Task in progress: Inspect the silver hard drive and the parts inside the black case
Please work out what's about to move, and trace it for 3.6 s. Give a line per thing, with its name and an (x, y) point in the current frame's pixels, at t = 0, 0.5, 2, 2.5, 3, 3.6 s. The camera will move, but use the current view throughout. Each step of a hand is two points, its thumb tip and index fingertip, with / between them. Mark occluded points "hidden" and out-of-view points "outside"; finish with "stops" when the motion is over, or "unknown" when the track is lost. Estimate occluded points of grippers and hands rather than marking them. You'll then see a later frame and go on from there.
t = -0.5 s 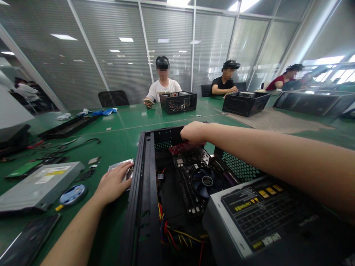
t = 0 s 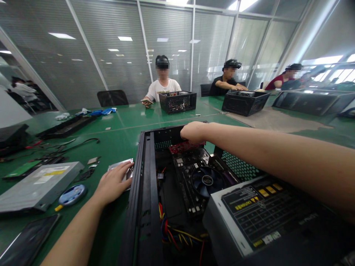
open black computer case: (208, 211) (208, 211) (208, 211) (199, 195) (177, 158) (163, 128)
right hand: (192, 142)/(188, 140) (191, 141)/(187, 139) outside/(199, 209) (247, 225)/(212, 200) (199, 171)/(186, 145) (172, 131)/(171, 122)

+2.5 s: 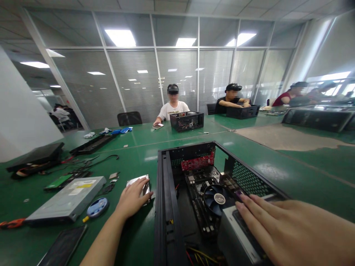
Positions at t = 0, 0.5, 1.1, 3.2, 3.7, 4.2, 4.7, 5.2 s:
open black computer case: (214, 214) (190, 175) (176, 146) stops
silver hard drive: (139, 190) (139, 190) (139, 190) (175, 197) (176, 198) (176, 195) stops
left hand: (148, 192)/(149, 180) (149, 193)/(150, 181) (150, 191)/(145, 180) (172, 187)/(172, 186) (171, 186)/(173, 187) (170, 186)/(173, 186) (170, 187)/(171, 186) (170, 188)/(170, 189)
right hand: (262, 244)/(226, 217) (212, 188)/(198, 162) (185, 149)/(184, 141) (188, 186)/(182, 187) (189, 183)/(183, 189) (187, 184)/(183, 184) (188, 186)/(183, 182) (188, 185)/(182, 180)

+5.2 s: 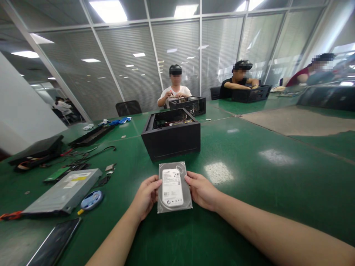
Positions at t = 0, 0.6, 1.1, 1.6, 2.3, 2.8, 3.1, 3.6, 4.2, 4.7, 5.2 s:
right hand: (183, 178)/(178, 172) (182, 179)/(176, 174) (183, 181)/(176, 174) (185, 185)/(177, 174) (186, 186)/(179, 175) (185, 185)/(178, 174) (185, 183)/(178, 174) (185, 184)/(178, 176) (186, 186)/(178, 179) (188, 183)/(181, 178) (187, 186)/(180, 178)

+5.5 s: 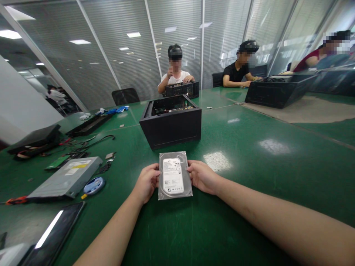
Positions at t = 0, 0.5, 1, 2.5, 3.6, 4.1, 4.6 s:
silver hard drive: (175, 175) (175, 176) (175, 176) (175, 176) (162, 173) (166, 173) (163, 180)
left hand: (161, 174)/(166, 167) (161, 174)/(164, 169) (162, 174)/(166, 167) (161, 174)/(166, 168) (157, 178)/(158, 165) (159, 163)/(157, 157) (167, 172)/(149, 160)
right hand: (187, 172)/(180, 165) (187, 172)/(180, 165) (187, 172)/(180, 165) (187, 173)/(179, 165) (184, 167)/(182, 165) (179, 177)/(182, 182) (175, 207)/(180, 205)

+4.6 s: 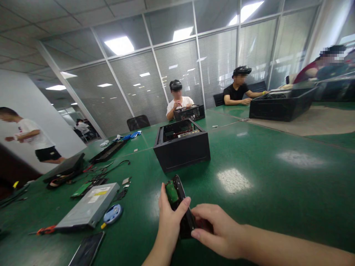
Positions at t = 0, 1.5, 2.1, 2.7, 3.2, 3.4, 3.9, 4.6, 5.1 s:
open black computer case: (182, 145) (182, 145) (180, 148) (202, 193) (238, 230) stops
silver hard drive: (179, 205) (149, 202) (148, 198) stops
left hand: (182, 196)/(164, 184) (157, 192)/(150, 187) (157, 186)/(151, 184) (152, 192)/(155, 181) (157, 185)/(152, 183) stops
right hand: (194, 236)/(200, 234) (183, 157)/(182, 147) (184, 148)/(189, 138) (232, 203)/(230, 179) (297, 239)/(261, 178) (209, 163)/(204, 150) (214, 168)/(207, 163) (197, 161)/(188, 161) (201, 165)/(192, 168)

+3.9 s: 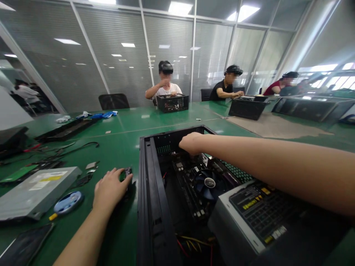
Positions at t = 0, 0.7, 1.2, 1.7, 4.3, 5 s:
right hand: (193, 158)/(187, 152) (178, 148)/(169, 148) (182, 154)/(172, 156) (183, 157)/(171, 153) (187, 146)/(182, 143) (188, 147)/(183, 144)

